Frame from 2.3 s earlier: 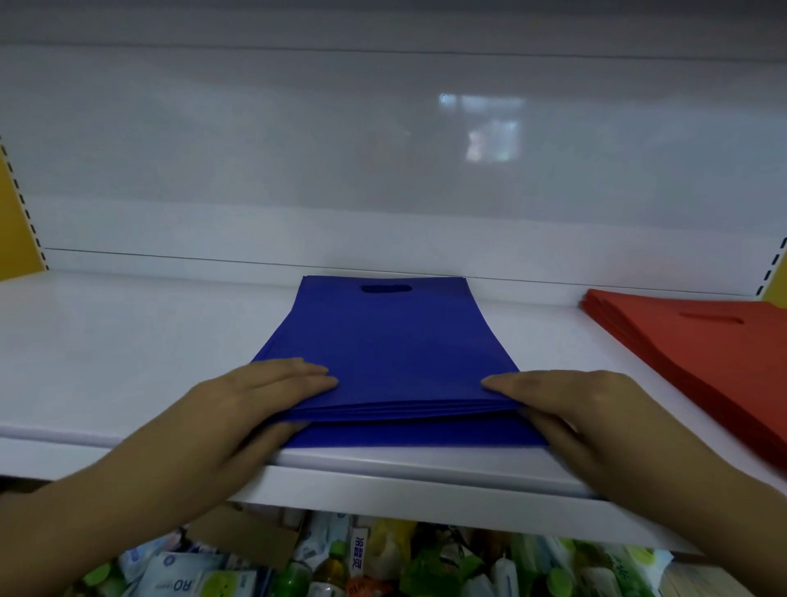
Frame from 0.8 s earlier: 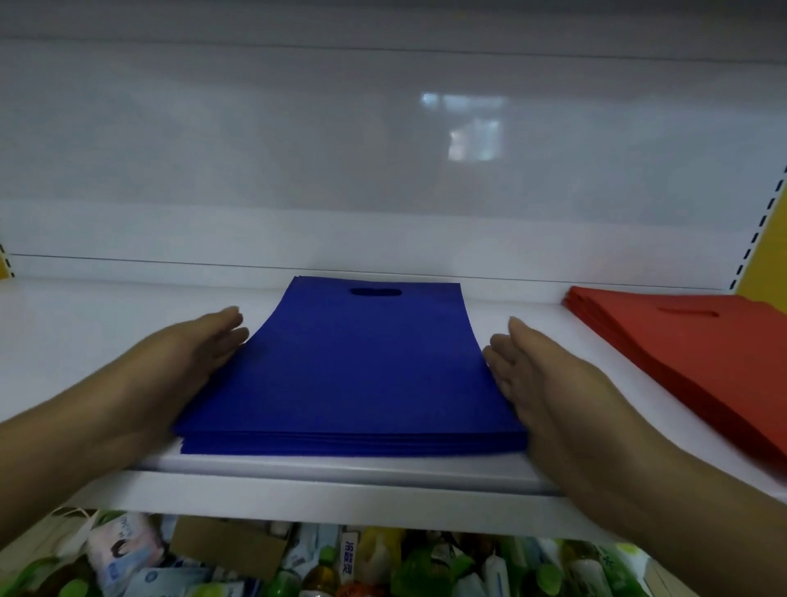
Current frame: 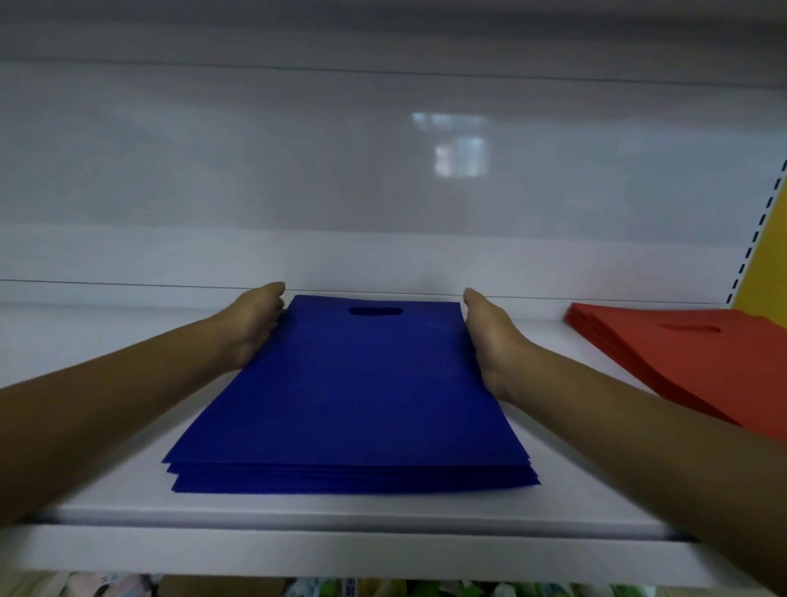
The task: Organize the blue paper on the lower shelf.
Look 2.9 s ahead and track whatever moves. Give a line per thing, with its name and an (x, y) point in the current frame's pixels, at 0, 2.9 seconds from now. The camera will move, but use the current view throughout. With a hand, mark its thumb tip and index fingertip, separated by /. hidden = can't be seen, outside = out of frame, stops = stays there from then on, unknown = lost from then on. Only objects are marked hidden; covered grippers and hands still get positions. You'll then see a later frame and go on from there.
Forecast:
left hand: (282, 281)/(282, 303) (251, 368)/(266, 354)
right hand: (471, 296)/(443, 318) (515, 378)/(504, 361)

